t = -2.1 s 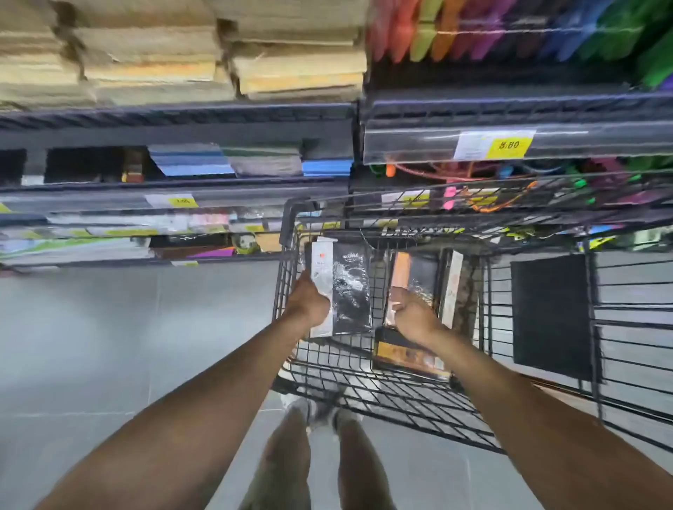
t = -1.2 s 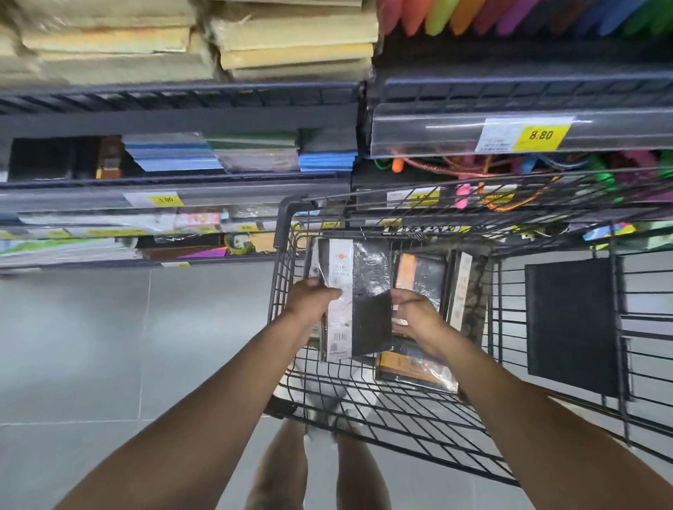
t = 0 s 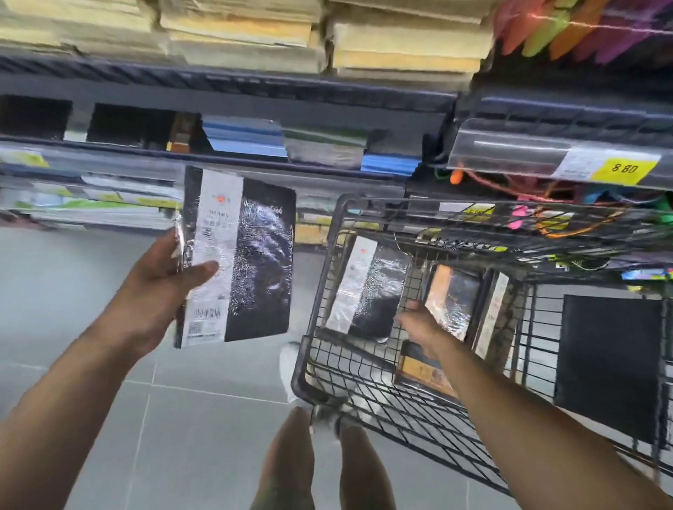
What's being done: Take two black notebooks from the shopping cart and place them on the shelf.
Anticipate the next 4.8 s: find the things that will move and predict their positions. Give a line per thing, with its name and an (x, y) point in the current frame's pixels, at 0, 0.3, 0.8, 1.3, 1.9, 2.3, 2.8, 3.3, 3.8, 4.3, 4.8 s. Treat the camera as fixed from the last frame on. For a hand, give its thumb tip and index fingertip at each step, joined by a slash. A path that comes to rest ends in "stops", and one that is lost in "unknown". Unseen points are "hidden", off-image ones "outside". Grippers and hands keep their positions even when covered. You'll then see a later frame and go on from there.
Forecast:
black notebook with white band: (237, 258) (233, 269) (235, 270) (232, 283) (157, 304) outside outside hidden outside outside outside
black notebook with white band: (370, 289) (369, 289) (361, 283) (379, 294) (440, 257) (327, 249) outside outside outside outside outside
left hand: (213, 271)/(218, 235) (214, 279)/(217, 250) (217, 279)/(217, 249) (215, 291)/(218, 271) (122, 325)/(124, 283) outside unknown
right hand: (393, 320)/(395, 314) (376, 302)/(384, 307) (374, 295)/(383, 293) (396, 320)/(414, 292) (494, 325)/(514, 273) (349, 375)/(377, 280) outside outside outside outside outside

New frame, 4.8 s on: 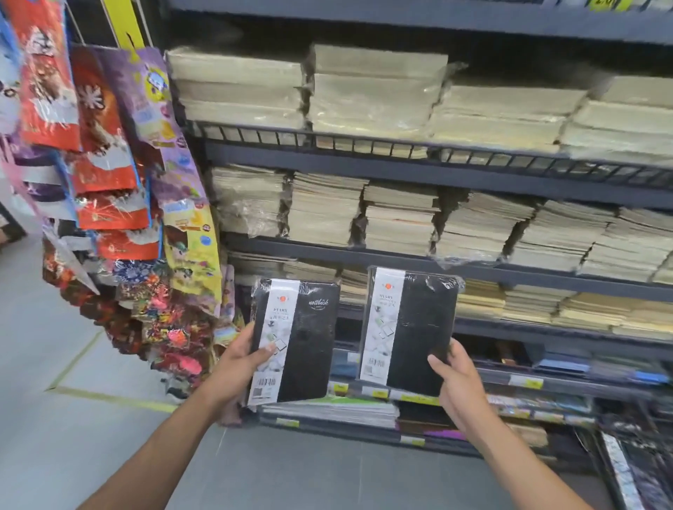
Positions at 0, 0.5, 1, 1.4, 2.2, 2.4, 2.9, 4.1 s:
black notebook with white band: (294, 341) (301, 365) (291, 389) (284, 389) (284, 399) (284, 400) (304, 381) (333, 330)
black notebook with white band: (408, 330) (381, 359) (357, 383) (345, 348) (337, 318) (336, 319) (342, 316) hidden
left hand: (274, 349)/(278, 324) (292, 375)/(286, 349) (279, 391)/(281, 372) (273, 389)/(267, 366) (270, 398)/(268, 374) (270, 397)/(261, 370) (292, 392)/(297, 371) (325, 345)/(320, 323)
right hand: (429, 360)/(428, 338) (393, 380)/(395, 362) (375, 394)/(375, 378) (359, 344)/(360, 340) (349, 316)/(354, 315) (350, 317)/(363, 315) (359, 327)/(368, 323) (372, 333)/(372, 324)

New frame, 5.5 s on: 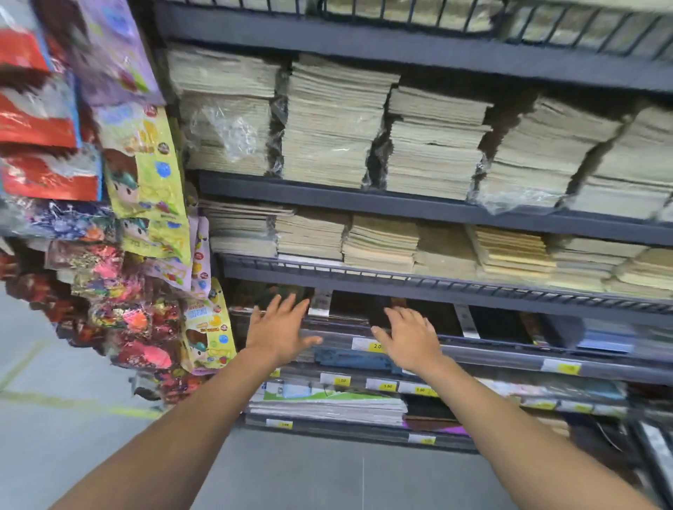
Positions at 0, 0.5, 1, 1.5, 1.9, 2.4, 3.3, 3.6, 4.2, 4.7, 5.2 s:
black notebook with white band: hidden outside outside outside outside outside outside outside (667, 486) outside outside
left hand: (324, 335)/(306, 294) (356, 347)/(339, 275) outside/(648, 288) outside outside outside outside outside outside outside outside
right hand: (375, 324)/(387, 307) (432, 340)/(445, 306) outside unknown

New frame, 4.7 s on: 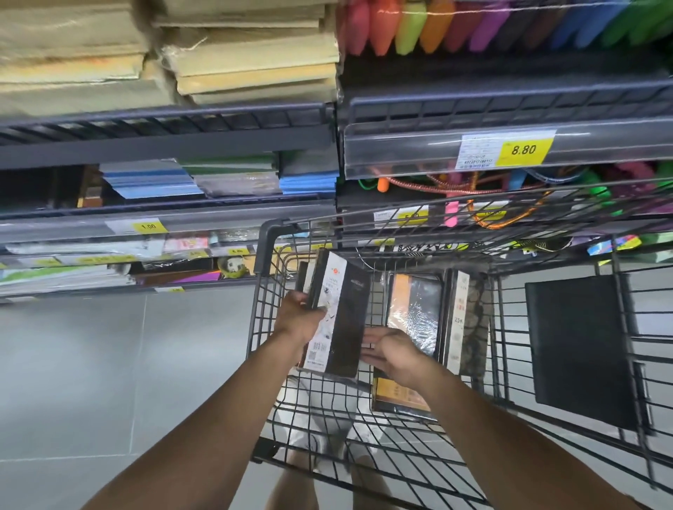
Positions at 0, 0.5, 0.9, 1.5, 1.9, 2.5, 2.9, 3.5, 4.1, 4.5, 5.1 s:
black notebook with white band: (336, 314) (302, 292) (302, 287) (303, 289) (320, 308) (311, 292) (206, 266) outside hidden hidden hidden
black notebook with white band: (302, 279) (302, 279) (333, 316) (335, 320) (396, 342) (614, 344) outside outside hidden hidden hidden
left hand: (324, 307)/(312, 299) (302, 308)/(291, 289) (296, 315)/(288, 290) (298, 313)/(291, 287) (310, 315)/(305, 286) (254, 340)/(249, 290) outside unknown
right hand: (379, 352)/(363, 340) (370, 346)/(364, 321) (346, 330)/(350, 329) (336, 333)/(358, 313) (407, 360)/(428, 334) (591, 384)/(580, 320) (672, 322)/(651, 200) outside/(101, 327) unknown

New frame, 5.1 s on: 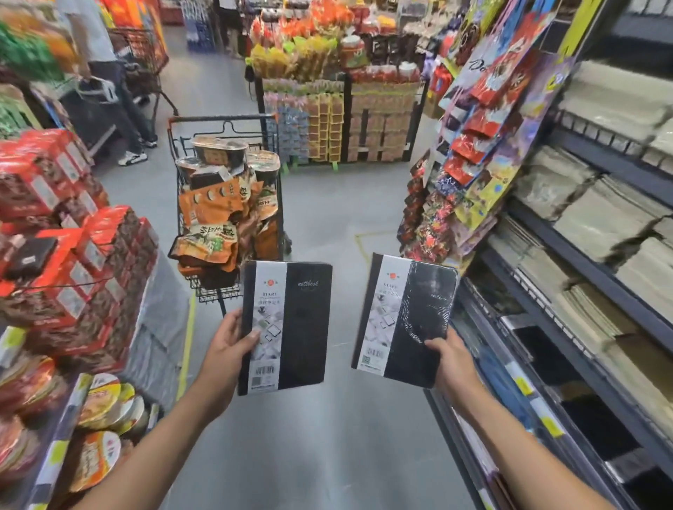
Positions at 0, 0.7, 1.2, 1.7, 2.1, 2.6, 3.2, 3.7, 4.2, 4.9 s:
black notebook with white band: (285, 327) (398, 243) (464, 247) (484, 275) (477, 305) (457, 324) (446, 322) (440, 327) (437, 325) (477, 325)
black notebook with white band: (405, 320) (490, 288) (545, 311) (558, 344) (533, 367) (504, 379) (506, 346) (532, 328) (531, 329) (531, 341)
left hand: (258, 332)/(260, 311) (379, 237)/(388, 222) (445, 235)/(458, 225) (466, 264)/(479, 253) (463, 294)/(472, 282) (445, 313)/(454, 299) (438, 311)/(447, 299) (434, 317)/(441, 308) (431, 313)/(440, 305) (466, 309)/(474, 305)
right hand: (424, 345)/(419, 321) (503, 309)/(508, 292) (551, 341)/(570, 324) (556, 375)/(571, 356) (530, 393)/(546, 377) (500, 399)/(513, 391) (519, 362)/(516, 355) (545, 339)/(552, 336) (528, 325)/(561, 345) (528, 348)/(556, 359)

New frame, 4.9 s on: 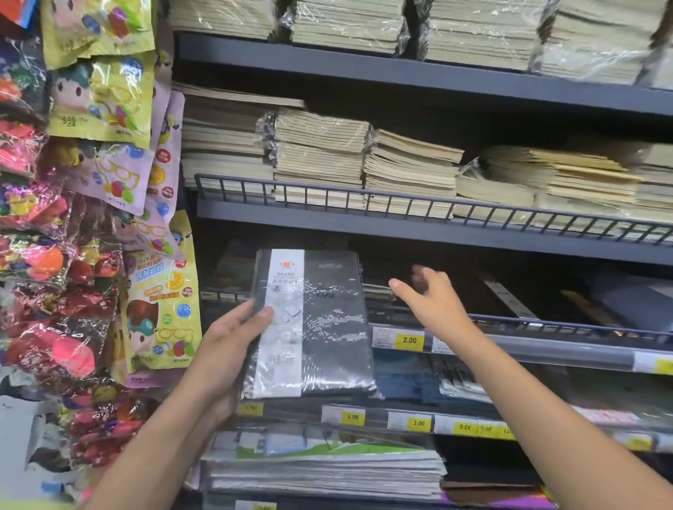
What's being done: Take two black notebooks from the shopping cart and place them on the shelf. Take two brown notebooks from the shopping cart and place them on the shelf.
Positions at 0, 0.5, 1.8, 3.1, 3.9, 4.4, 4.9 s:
black notebook with white band: (310, 323) (351, 273) (356, 260) (361, 271) (361, 271) hidden hidden
left hand: (276, 310)/(274, 295) (316, 254)/(322, 261) (335, 270)/(325, 245) (363, 257)/(330, 206) outside unknown
right hand: (393, 280)/(412, 266) (393, 316)/(401, 280) (386, 279)/(390, 272) (438, 269)/(445, 232) outside unknown

